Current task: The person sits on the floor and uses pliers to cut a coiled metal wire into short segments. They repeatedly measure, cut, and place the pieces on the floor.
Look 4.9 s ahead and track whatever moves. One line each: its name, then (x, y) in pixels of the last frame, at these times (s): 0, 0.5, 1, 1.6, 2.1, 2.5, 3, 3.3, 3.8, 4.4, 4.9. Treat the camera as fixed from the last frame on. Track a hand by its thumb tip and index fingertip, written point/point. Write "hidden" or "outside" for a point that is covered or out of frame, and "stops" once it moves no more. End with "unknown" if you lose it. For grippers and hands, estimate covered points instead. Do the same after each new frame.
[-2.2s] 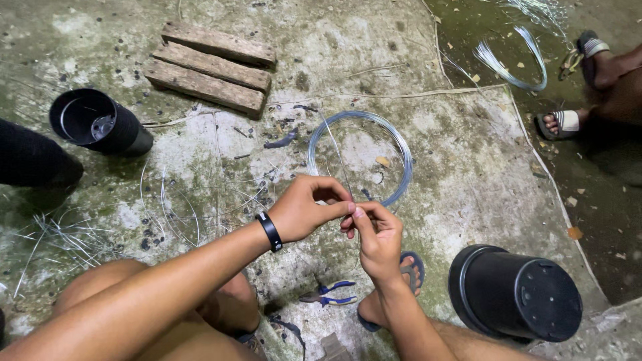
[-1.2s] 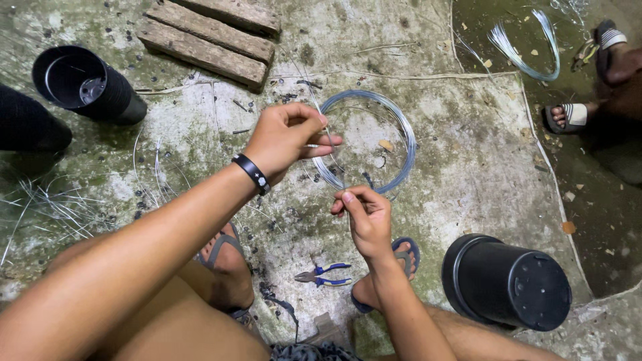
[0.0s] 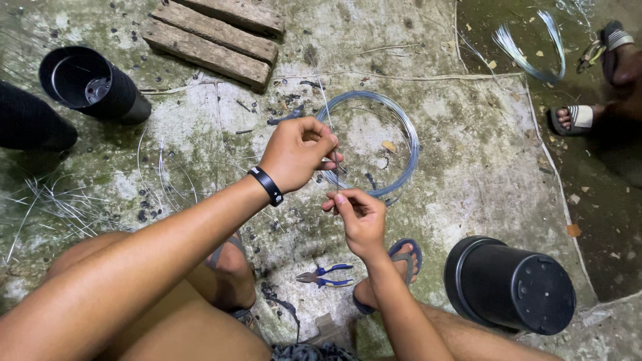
thin silver wire strands: (331, 135) (329, 137) (331, 140) (331, 145) (328, 143) (314, 178) (327, 179) (328, 170) (315, 229) (318, 222) (324, 217)
left hand: (335, 139)/(335, 143) (332, 135)/(332, 139) (329, 131)/(331, 136) (324, 134)/(326, 138) (318, 122)/(306, 126) (330, 216)/(326, 201) (331, 203)/(334, 187) (340, 208)/(346, 199) (314, 229)/(309, 230) (311, 223)/(305, 220) (320, 230)/(313, 224)
right hand: (338, 197)/(330, 195) (335, 202)/(327, 199) (338, 202)/(329, 205) (342, 203)/(336, 208) (343, 202)/(336, 207) (329, 216)/(321, 217) (328, 210)/(321, 215) (337, 211)/(332, 215) (316, 237)/(315, 244) (321, 232)/(318, 238) (319, 229)/(316, 235)

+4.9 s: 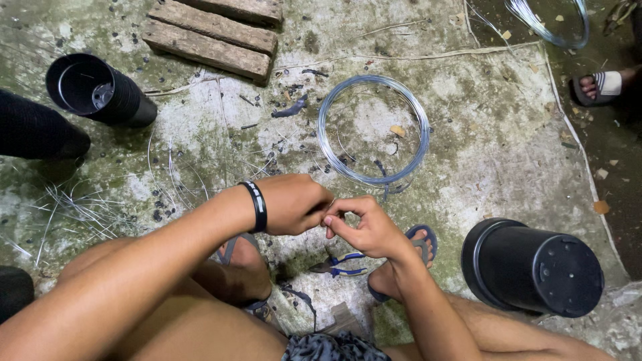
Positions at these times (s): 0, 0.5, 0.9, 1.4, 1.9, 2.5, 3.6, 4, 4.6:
blue-handled pliers: (337, 266) (337, 266) (331, 267) (323, 240) (339, 227) (352, 208) stops
thin silver wire strands: (330, 208) (317, 191) (314, 184) (315, 179) (325, 178) (338, 192) stops
left hand: (326, 222)/(319, 215) (313, 199)/(306, 199) (310, 193)/(302, 195) (312, 184)/(305, 185) (326, 178)/(320, 183) (337, 189)/(331, 191) stops
right hand: (326, 220)/(324, 226) (334, 281)/(333, 263) (346, 271)/(339, 256) (330, 248)/(323, 247) (341, 241)/(331, 224) (347, 226)/(342, 216) (344, 223)/(339, 219) (345, 220)/(346, 202) (344, 220)/(338, 202)

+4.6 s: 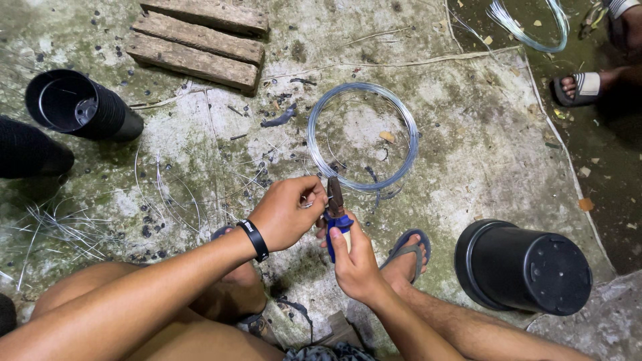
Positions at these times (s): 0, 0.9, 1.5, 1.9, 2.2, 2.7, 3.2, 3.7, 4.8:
blue-handled pliers: (337, 217) (389, 192) (364, 202) (327, 228) (320, 236) (317, 233) (299, 265) (318, 277) (318, 277)
thin silver wire strands: (325, 200) (274, 180) (294, 194) (311, 203) (316, 212) (317, 211) (308, 195) (301, 208) (299, 222)
left hand: (324, 199)/(317, 202) (239, 189)/(237, 183) (272, 237)/(282, 205) (320, 205)/(320, 202) (327, 208)/(323, 215) (320, 205)/(319, 210) (307, 195)/(305, 199) (297, 211)/(295, 215) (245, 171)/(249, 164)
right hand: (333, 229)/(326, 212) (383, 205)/(375, 186) (355, 215)/(345, 209) (321, 241)/(315, 226) (314, 248)/(313, 234) (312, 243)/(316, 221) (303, 277)/(300, 255) (330, 266)/(327, 252) (302, 234)/(296, 239)

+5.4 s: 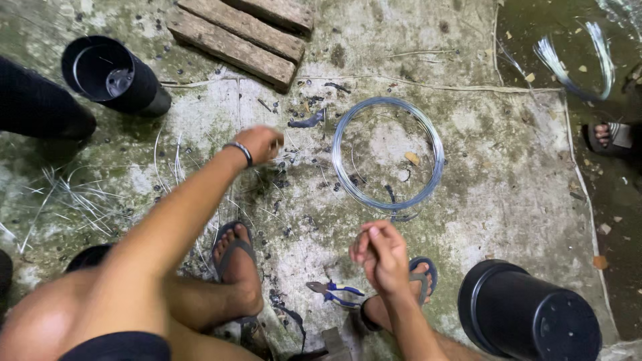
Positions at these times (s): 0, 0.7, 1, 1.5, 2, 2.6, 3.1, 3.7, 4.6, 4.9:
thin silver wire strands: (369, 225) (358, 225) (346, 227) (345, 237) (346, 236) (350, 241) (356, 239) (360, 239) (365, 239) (368, 239)
left hand: (276, 150)/(279, 147) (354, 227)/(351, 222) (347, 217)/(346, 211) (352, 219)/(353, 214) (352, 227)/(352, 221) (358, 227)/(358, 218) (364, 230)/(362, 222) (365, 233)/(364, 220) (370, 233)/(371, 214) (374, 239)/(376, 218)
right hand: (372, 231)/(363, 230) (369, 233)/(364, 222) (349, 235)/(355, 222) (347, 245)/(353, 236) (347, 243)/(351, 236) (349, 248)/(348, 241) (353, 249)/(351, 244) (358, 245)/(355, 244) (360, 245)/(356, 243) (363, 246)/(358, 247)

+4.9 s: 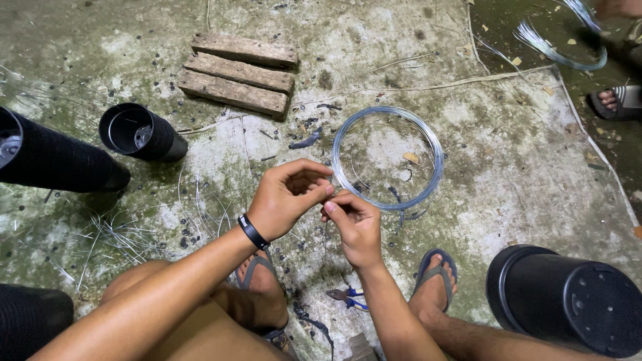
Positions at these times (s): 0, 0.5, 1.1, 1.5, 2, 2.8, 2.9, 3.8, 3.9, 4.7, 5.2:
thin silver wire strands: (329, 197) (327, 194) (318, 179) (316, 177) (307, 167) (321, 161) (326, 161) (321, 150) (322, 150) (340, 149) (325, 139)
left hand: (329, 191)/(331, 175) (326, 186)/(329, 171) (315, 169)/(312, 153) (312, 165)/(308, 150) (303, 156)/(298, 139) (316, 170)/(312, 150) (326, 191)/(326, 177) (323, 169)/(324, 170) (321, 166)/(323, 166) (336, 197)/(333, 200) (326, 168)/(325, 171)

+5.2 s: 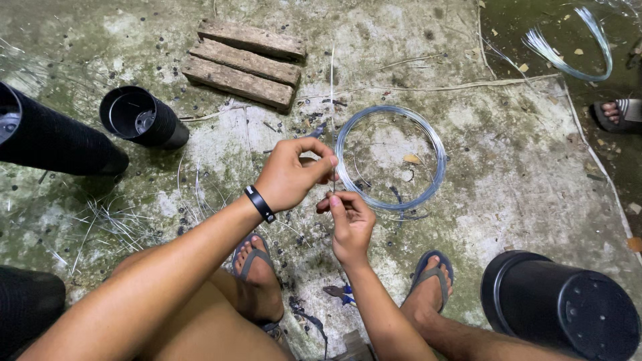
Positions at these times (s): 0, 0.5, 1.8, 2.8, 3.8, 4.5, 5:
thin silver wire strands: (333, 130) (346, 145) (324, 145) (345, 148) (340, 144) stops
left hand: (334, 160)/(332, 164) (339, 180)/(337, 179) (326, 156)/(325, 159) (333, 184)/(329, 182) (329, 174)/(326, 172) stops

